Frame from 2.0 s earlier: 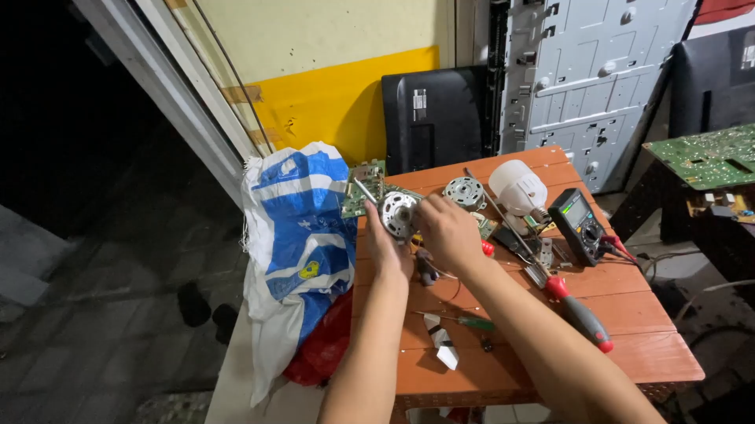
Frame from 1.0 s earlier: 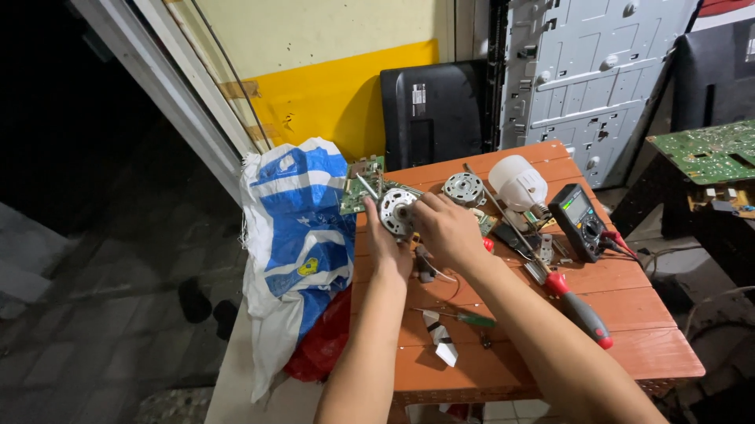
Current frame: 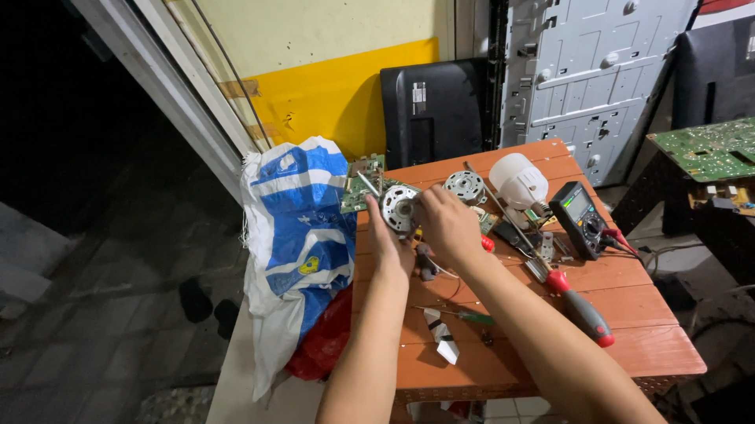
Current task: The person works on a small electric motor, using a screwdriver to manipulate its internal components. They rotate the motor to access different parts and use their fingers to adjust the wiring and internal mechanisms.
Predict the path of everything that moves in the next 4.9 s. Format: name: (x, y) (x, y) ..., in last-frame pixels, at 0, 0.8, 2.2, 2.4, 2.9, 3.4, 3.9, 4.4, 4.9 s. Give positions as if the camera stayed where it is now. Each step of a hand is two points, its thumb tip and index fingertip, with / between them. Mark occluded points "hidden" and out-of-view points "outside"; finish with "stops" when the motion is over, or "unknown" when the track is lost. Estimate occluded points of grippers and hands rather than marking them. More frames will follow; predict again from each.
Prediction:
red-handled utility knife: (454, 225) (454, 225) (453, 224) (453, 223) (454, 221) (468, 205) stops
left hand: (368, 187)/(387, 198) (369, 183)/(385, 195) (370, 194)/(386, 196) (373, 192)/(386, 197) (374, 185)/(391, 196) (387, 185)/(404, 197) stops

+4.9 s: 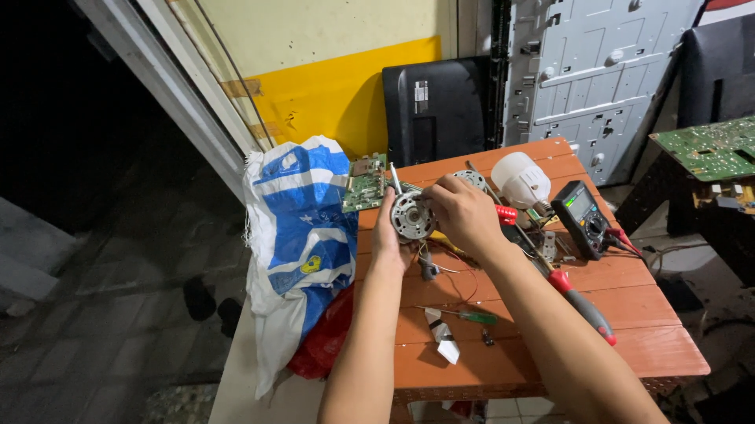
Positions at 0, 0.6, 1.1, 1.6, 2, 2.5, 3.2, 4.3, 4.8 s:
small silver electric motor: (412, 217) (398, 205) (401, 187) (435, 190) (425, 197) (401, 200) (394, 201) (387, 202) (386, 201)
red-handled utility knife: (472, 206) (476, 208) (448, 253) (479, 243) (472, 210) (435, 216) (426, 218) stops
left hand: (393, 187)/(409, 199) (364, 183)/(381, 187) (373, 177)/(381, 173) (398, 186)/(428, 187) (414, 196)/(412, 198) (394, 189)/(387, 195) (380, 190)/(382, 200) (375, 190)/(371, 203) (380, 188)/(370, 200)
right hand: (433, 201)/(430, 201) (441, 193)/(443, 184) (424, 203)/(425, 202) (454, 183)/(454, 175) (442, 193)/(438, 187) (424, 221)/(427, 210) (416, 224)/(421, 215) (417, 219)/(428, 214) (418, 218)/(427, 211)

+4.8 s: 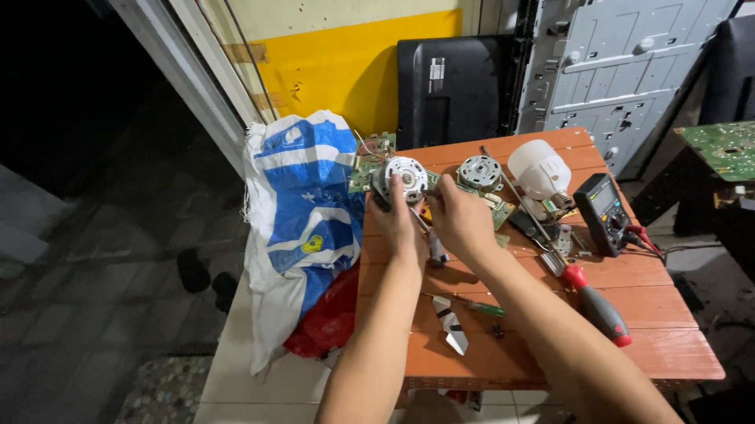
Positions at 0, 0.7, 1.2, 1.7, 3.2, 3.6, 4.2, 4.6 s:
left hand: (396, 168)/(382, 181) (393, 173)/(377, 186) (392, 170)/(376, 186) (389, 166)/(375, 179) (388, 170)/(378, 183) (389, 168)/(380, 183) (397, 165)/(390, 175) (419, 173)/(392, 183)
right hand: (430, 202)/(441, 196) (419, 209)/(425, 200) (420, 213)/(427, 204) (433, 202)/(434, 194) (422, 204)/(428, 202) (427, 201)/(434, 196) stops

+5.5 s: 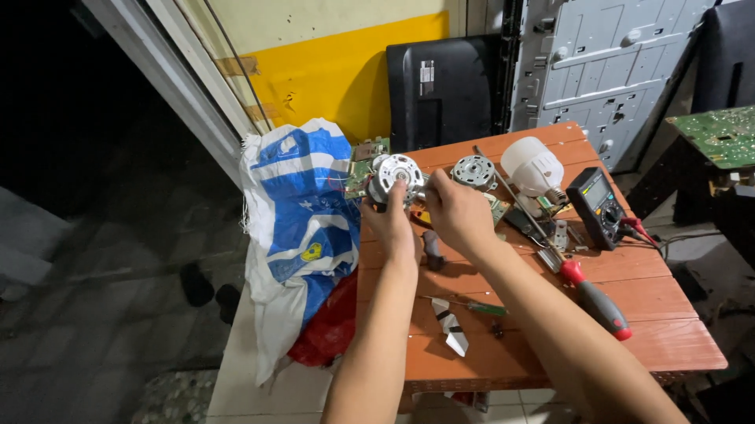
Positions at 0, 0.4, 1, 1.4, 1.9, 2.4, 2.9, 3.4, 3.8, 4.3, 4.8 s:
red-handled utility knife: (432, 194) (419, 204) (422, 203) (431, 196) (431, 193) (433, 192) (431, 195) (434, 193) (423, 202) (426, 202) (432, 199)
right hand: (430, 196)/(435, 193) (414, 210)/(418, 205) (419, 204)/(423, 199) (426, 198)/(429, 193) (427, 194)/(434, 190) (427, 195)/(435, 191) (426, 194)/(434, 192) (428, 191)/(435, 190) (419, 203)/(423, 199) (422, 200)/(428, 198) (429, 195)/(435, 191)

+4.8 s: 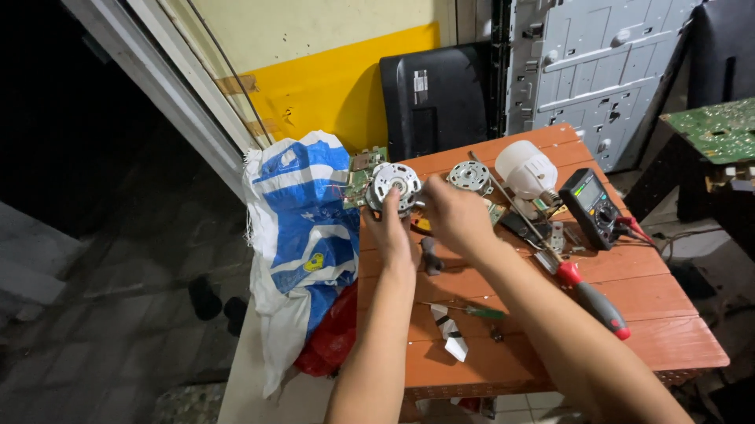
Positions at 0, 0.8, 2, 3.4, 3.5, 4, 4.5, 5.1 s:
red-handled utility knife: (428, 206) (465, 216) (460, 227) (465, 221) stops
left hand: (397, 177)/(366, 198) (369, 185)/(365, 192) (382, 181)/(375, 196) (396, 181)/(372, 189) (396, 180)/(372, 189) (389, 180)/(369, 194) stops
right hand: (426, 202)/(431, 198) (451, 184)/(456, 171) (417, 213)/(421, 211) (423, 209)/(425, 204) (424, 206)/(426, 204) (418, 211)/(422, 215) (416, 210)/(425, 212) (418, 206)/(424, 205)

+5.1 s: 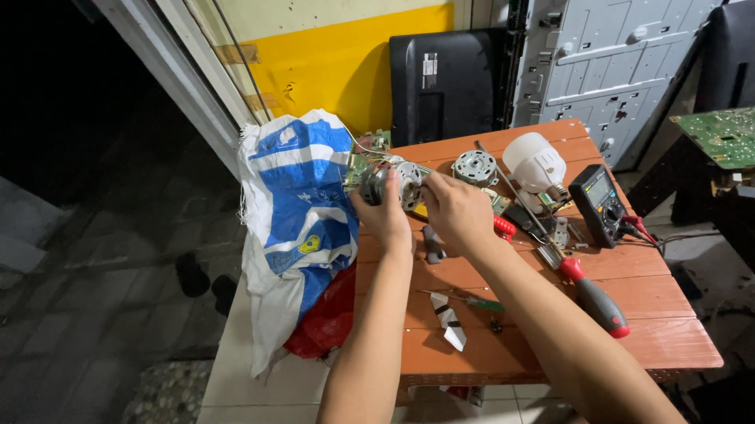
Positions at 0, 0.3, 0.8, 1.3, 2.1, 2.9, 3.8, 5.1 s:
red-handled utility knife: (471, 208) (469, 212) (470, 213) (470, 208) (467, 211) (460, 218) (456, 220) (469, 208)
left hand: (397, 165)/(377, 178) (394, 168)/(372, 181) (400, 165)/(379, 179) (395, 164)/(376, 179) (395, 165)/(377, 180) (387, 166)/(370, 179) (386, 167)/(373, 180) (366, 159)/(368, 171)
right hand: (424, 192)/(431, 191) (421, 200)/(427, 202) (424, 198)/(430, 203) (423, 192)/(430, 192) (422, 196)/(427, 196) (418, 203)/(421, 201) (414, 206)/(416, 202) (432, 191)/(426, 185)

